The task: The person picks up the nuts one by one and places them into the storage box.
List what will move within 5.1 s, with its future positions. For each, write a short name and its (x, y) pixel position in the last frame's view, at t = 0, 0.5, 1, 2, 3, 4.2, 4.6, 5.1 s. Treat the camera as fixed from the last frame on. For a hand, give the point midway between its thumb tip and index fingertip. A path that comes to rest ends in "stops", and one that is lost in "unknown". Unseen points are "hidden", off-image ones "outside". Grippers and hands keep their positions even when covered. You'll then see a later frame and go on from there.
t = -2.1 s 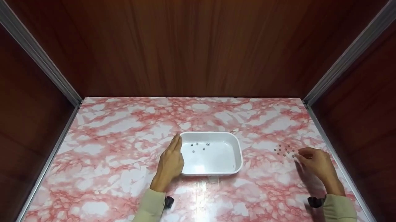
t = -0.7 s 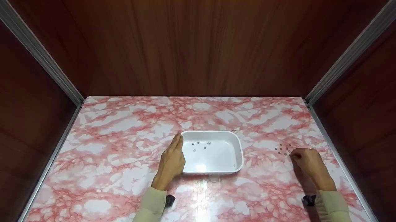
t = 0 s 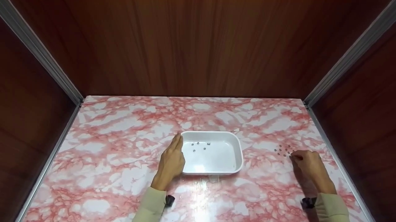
small metal hex nut: (292, 155) (289, 151) (278, 148) (240, 135) (211, 134) (199, 146) stops
right hand: (295, 154) (291, 149) (283, 144) (243, 133) (215, 132) (212, 135) (227, 134) (257, 135)

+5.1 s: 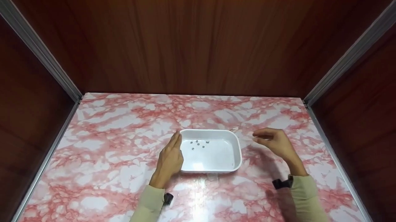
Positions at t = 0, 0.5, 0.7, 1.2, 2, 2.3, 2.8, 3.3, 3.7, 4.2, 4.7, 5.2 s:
small metal hex nut: (283, 154) (283, 154) (283, 154) (283, 154) hidden hidden (281, 154) (282, 149) (277, 147) (261, 141) (243, 135) (226, 133)
right hand: (256, 134) (279, 144) (282, 147) (285, 152) (284, 152) (284, 152) (285, 152) (284, 150) (278, 149) (266, 141) (247, 135) (230, 132)

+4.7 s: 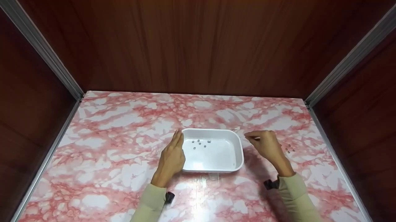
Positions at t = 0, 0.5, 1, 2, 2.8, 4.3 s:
small metal hex nut: (245, 135) (228, 132) (214, 131) (201, 135) (200, 148) (200, 148)
right hand: (249, 135) (232, 132) (218, 131) (204, 134) (208, 134) (277, 146)

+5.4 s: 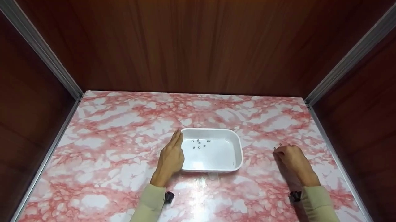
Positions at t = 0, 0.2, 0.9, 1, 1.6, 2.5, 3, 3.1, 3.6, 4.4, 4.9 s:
small metal hex nut: hidden hidden hidden (276, 152) (274, 149) (255, 139) (232, 130) (228, 130) (210, 130) (199, 134) (190, 146)
right hand: (278, 151) (278, 151) (279, 151) (279, 151) (277, 148) (259, 139) (236, 131) (232, 130) (214, 129) (202, 132) (205, 132)

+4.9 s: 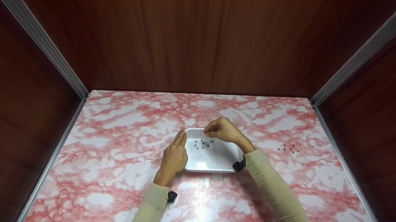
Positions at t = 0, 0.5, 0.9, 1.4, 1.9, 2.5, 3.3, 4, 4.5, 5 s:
small metal hex nut: (278, 149) (278, 149) (278, 149) hidden hidden hidden hidden (277, 149) (275, 144) (263, 140)
right hand: (208, 132) (214, 131) (230, 132) (256, 136) (273, 141) (280, 147) (280, 150) (283, 152) (282, 148) (267, 140)

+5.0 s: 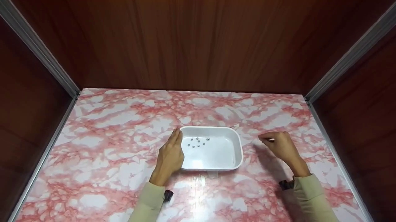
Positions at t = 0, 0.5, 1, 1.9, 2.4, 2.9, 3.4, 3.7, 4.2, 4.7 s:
small metal hex nut: (259, 137) (242, 134) (224, 131) (201, 133) (191, 142) stops
right hand: (263, 137) (245, 133) (229, 131) (205, 132) (203, 133) (206, 131) (218, 129) (234, 130) (261, 137) (275, 145)

